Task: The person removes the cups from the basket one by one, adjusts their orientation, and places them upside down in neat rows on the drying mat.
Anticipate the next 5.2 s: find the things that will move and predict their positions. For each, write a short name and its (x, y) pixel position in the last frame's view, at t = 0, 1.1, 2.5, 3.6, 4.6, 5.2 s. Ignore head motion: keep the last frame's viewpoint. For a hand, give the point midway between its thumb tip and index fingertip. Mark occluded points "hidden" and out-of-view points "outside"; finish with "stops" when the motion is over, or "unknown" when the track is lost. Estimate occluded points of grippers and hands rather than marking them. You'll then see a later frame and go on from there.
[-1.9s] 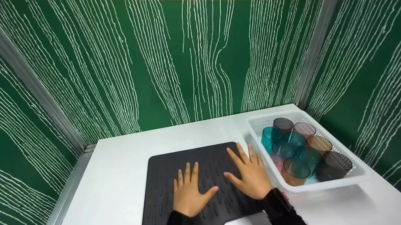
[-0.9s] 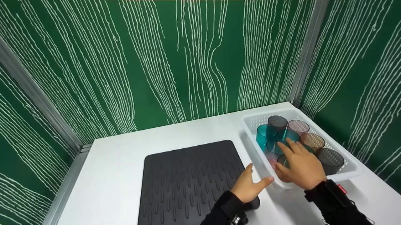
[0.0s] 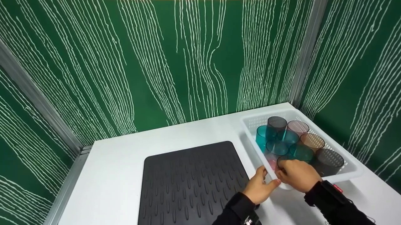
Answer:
amber translucent cup: (286, 169) (282, 162) (235, 164) (185, 166) (159, 161) (158, 160)
left hand: (281, 170) (275, 167) (230, 153) (189, 152) (177, 149) (175, 148)
right hand: (288, 172) (289, 152) (247, 166) (238, 179) (240, 196) (240, 196)

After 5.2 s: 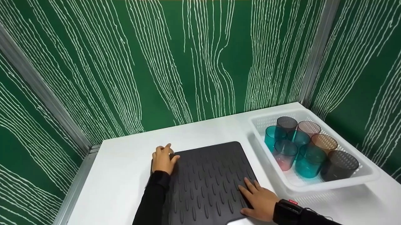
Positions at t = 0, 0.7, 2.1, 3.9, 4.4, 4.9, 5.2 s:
teal translucent cup: (310, 162) (310, 162) (310, 162) (309, 164) (308, 161) (308, 157) (300, 147)
left hand: (183, 149) (180, 147) (248, 161) (293, 172) stops
right hand: (248, 198) (248, 197) (276, 167) (316, 162) unknown

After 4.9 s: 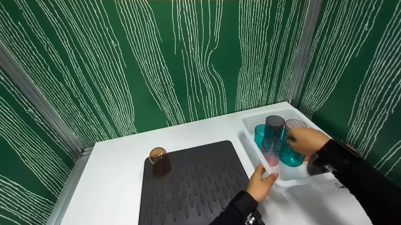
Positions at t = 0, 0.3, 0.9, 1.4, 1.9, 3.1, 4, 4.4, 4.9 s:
teal translucent cup: (293, 152) (285, 143) (253, 140) (232, 157) (223, 162) (194, 148) (189, 153) stops
left hand: (281, 168) (281, 168) (249, 156) (229, 147) (220, 152) (206, 138) (204, 146) (202, 144) (201, 142)
right hand: (299, 143) (292, 136) (265, 143) (243, 163) (237, 169) (241, 182) (241, 191) stops

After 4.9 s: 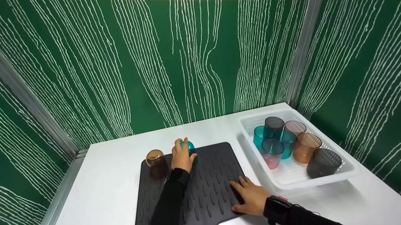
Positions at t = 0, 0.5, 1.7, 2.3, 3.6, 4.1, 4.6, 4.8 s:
dark gray translucent cup: (324, 163) (324, 163) (324, 163) (324, 163) (320, 166) (315, 162) (310, 157) (301, 152)
left hand: (199, 144) (199, 146) (225, 155) (262, 167) (280, 169) stops
right hand: (240, 194) (240, 196) (238, 192) (266, 156) (316, 150) unknown

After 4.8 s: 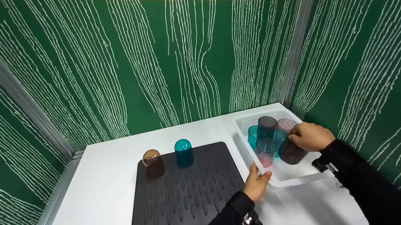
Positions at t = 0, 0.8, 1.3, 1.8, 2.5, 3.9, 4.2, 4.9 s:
dark gray translucent cup: (293, 149) (259, 148) (238, 164) (231, 166) (217, 155) (214, 148) stops
left hand: (274, 166) (255, 160) (231, 155) (229, 156) (217, 144) (224, 143) (223, 144) (221, 146)
right hand: (300, 139) (275, 145) (252, 164) (247, 169) (241, 179) (240, 202) stops

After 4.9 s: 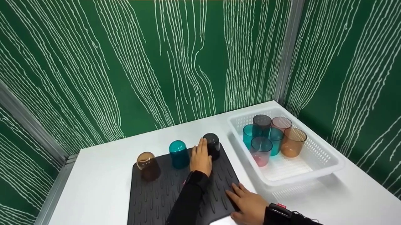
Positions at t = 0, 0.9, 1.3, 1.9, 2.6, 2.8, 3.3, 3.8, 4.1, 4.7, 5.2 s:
pink translucent cup: (261, 152) (261, 152) (261, 152) (261, 152) (261, 151) (261, 152) (262, 153) (261, 148) (258, 141) (241, 141) (231, 160)
left hand: (216, 146) (219, 144) (227, 146) (264, 165) (271, 166) (273, 166) (273, 167) (272, 166) (272, 166) (256, 161) (223, 151)
right hand: (236, 202) (235, 199) (236, 180) (263, 141) (267, 149) (266, 150) (267, 151) (269, 144) (267, 136) (255, 141) (246, 162)

